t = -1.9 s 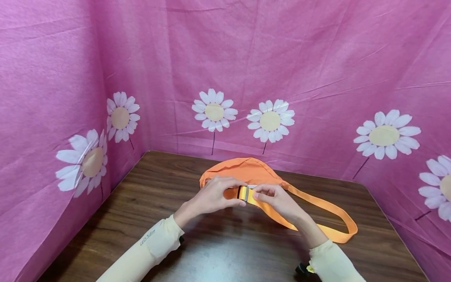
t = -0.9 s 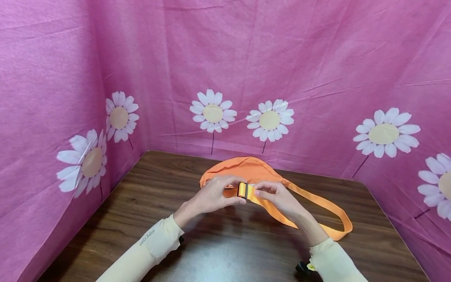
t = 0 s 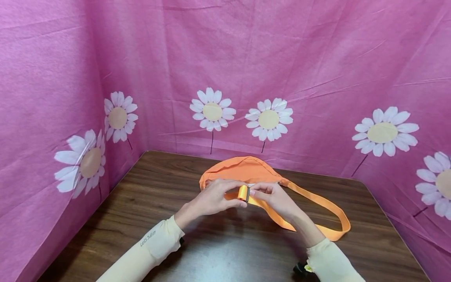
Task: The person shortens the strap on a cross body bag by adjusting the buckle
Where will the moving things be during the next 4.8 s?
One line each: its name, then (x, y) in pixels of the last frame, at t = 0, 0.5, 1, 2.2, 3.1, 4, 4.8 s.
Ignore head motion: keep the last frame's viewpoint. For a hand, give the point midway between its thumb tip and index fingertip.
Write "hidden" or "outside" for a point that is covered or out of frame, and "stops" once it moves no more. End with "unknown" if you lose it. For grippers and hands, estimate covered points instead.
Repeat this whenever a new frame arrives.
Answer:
left hand: (252, 199) (249, 193) (250, 196) (247, 198) (249, 205) (244, 195) (236, 194)
right hand: (254, 195) (260, 194) (256, 195) (257, 195) (252, 197) (264, 189) (276, 186)

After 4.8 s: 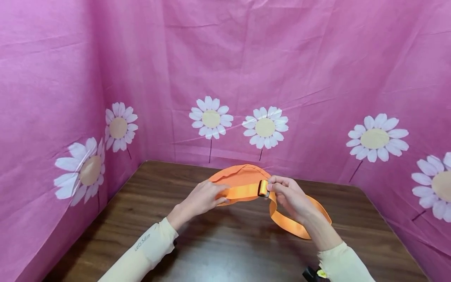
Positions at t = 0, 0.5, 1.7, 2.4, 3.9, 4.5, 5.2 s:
left hand: (234, 199) (240, 198) (250, 203) stops
right hand: (272, 190) (266, 192) (256, 202) (257, 197) stops

